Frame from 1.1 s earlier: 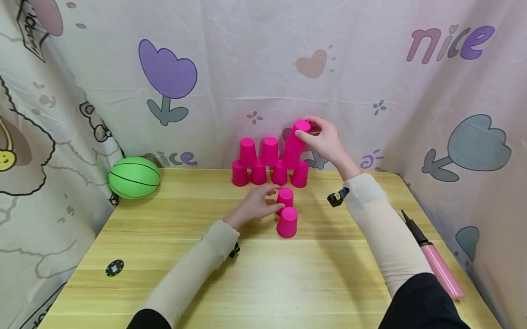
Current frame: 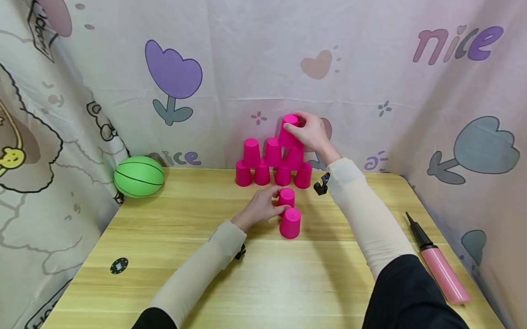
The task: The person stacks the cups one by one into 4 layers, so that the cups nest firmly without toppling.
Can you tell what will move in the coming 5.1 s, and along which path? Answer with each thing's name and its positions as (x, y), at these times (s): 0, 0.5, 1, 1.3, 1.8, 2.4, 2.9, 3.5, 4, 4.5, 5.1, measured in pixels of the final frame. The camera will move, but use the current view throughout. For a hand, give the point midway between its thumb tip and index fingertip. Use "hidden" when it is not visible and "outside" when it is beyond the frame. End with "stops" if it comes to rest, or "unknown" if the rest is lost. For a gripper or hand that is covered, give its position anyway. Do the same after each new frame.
pink plastic cup: (286, 200) (283, 200) (275, 190) (267, 176) (260, 149) (263, 131) stops
left hand: (283, 201) (280, 199) (271, 186) (264, 172) (256, 143) (258, 126) (257, 123) (258, 124) (258, 123) (236, 125) (232, 162)
right hand: (283, 119) (282, 118) (287, 116) (296, 118) (296, 161) (285, 209) (285, 217) stops

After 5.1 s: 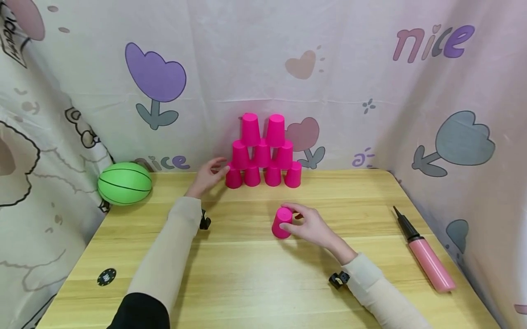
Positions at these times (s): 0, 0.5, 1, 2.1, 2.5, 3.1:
pink plastic cup: (282, 223) (286, 208) (284, 146) (264, 101) stops
right hand: (277, 218) (280, 202) (278, 135) (254, 89) stops

